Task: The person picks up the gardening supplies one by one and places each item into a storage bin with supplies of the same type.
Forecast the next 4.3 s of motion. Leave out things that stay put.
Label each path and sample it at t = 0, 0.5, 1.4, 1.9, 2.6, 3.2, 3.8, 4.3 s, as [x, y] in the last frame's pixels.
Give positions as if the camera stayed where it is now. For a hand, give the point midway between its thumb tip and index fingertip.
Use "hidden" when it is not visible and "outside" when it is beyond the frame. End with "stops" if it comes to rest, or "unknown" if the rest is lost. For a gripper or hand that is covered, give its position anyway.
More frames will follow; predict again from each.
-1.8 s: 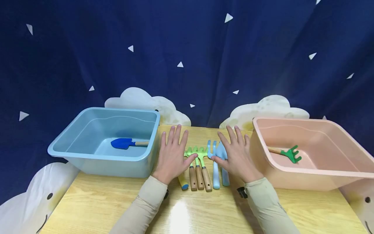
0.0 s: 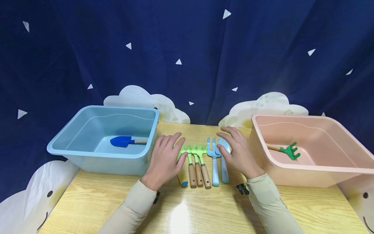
left hand: [187, 145] [186, 146] [154, 149] [123, 153] [106, 154] stops
right hand: [219, 139] [218, 139] [201, 143] [191, 146] [190, 147] [192, 149] [193, 148] [196, 147]

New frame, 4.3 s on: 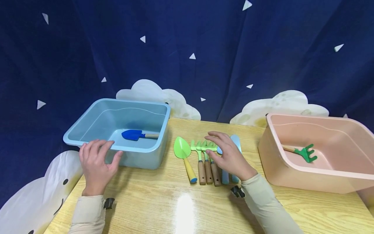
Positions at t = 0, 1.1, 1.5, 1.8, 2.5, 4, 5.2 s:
light blue trowel: [236, 148] [236, 148] [236, 148] [236, 148] [236, 148] [236, 148] [240, 159]
right hand: [207, 144] [227, 138] [226, 140] [223, 143] [210, 152] [235, 163] [243, 173]

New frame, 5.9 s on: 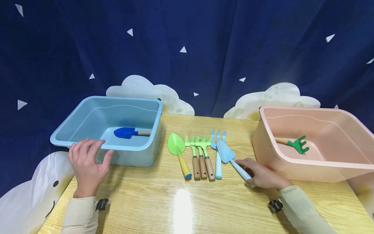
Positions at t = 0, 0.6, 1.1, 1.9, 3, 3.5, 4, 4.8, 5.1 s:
light blue trowel: [232, 161] [232, 162] [230, 162] [230, 162] [233, 165] [232, 162] [231, 162] [228, 157] [225, 153]
right hand: [241, 172] [243, 173] [241, 172] [240, 172] [242, 176] [242, 173] [242, 174] [240, 170] [237, 165]

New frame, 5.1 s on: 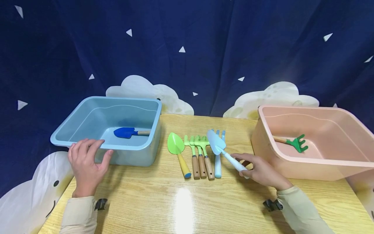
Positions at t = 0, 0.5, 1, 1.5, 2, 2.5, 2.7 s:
light blue trowel: [223, 151] [216, 141] [213, 135] [205, 128] [194, 118] [168, 109] [162, 104]
right hand: [236, 164] [231, 154] [228, 149] [221, 141] [209, 129] [188, 118] [181, 114]

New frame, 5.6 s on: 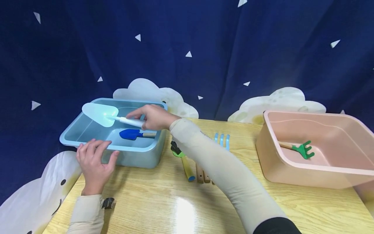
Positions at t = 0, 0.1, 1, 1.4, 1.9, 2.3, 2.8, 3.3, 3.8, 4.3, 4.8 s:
right hand: [137, 123] [137, 123] [138, 122] [145, 115] [157, 114] [169, 119] [179, 122] [183, 139] [185, 150] [184, 157] [183, 160]

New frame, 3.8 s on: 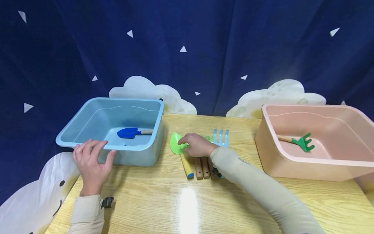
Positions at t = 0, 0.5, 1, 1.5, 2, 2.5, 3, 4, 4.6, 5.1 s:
right hand: [183, 147] [182, 154] [182, 157] [183, 160] [183, 160] [182, 162] [184, 164] [187, 164] stops

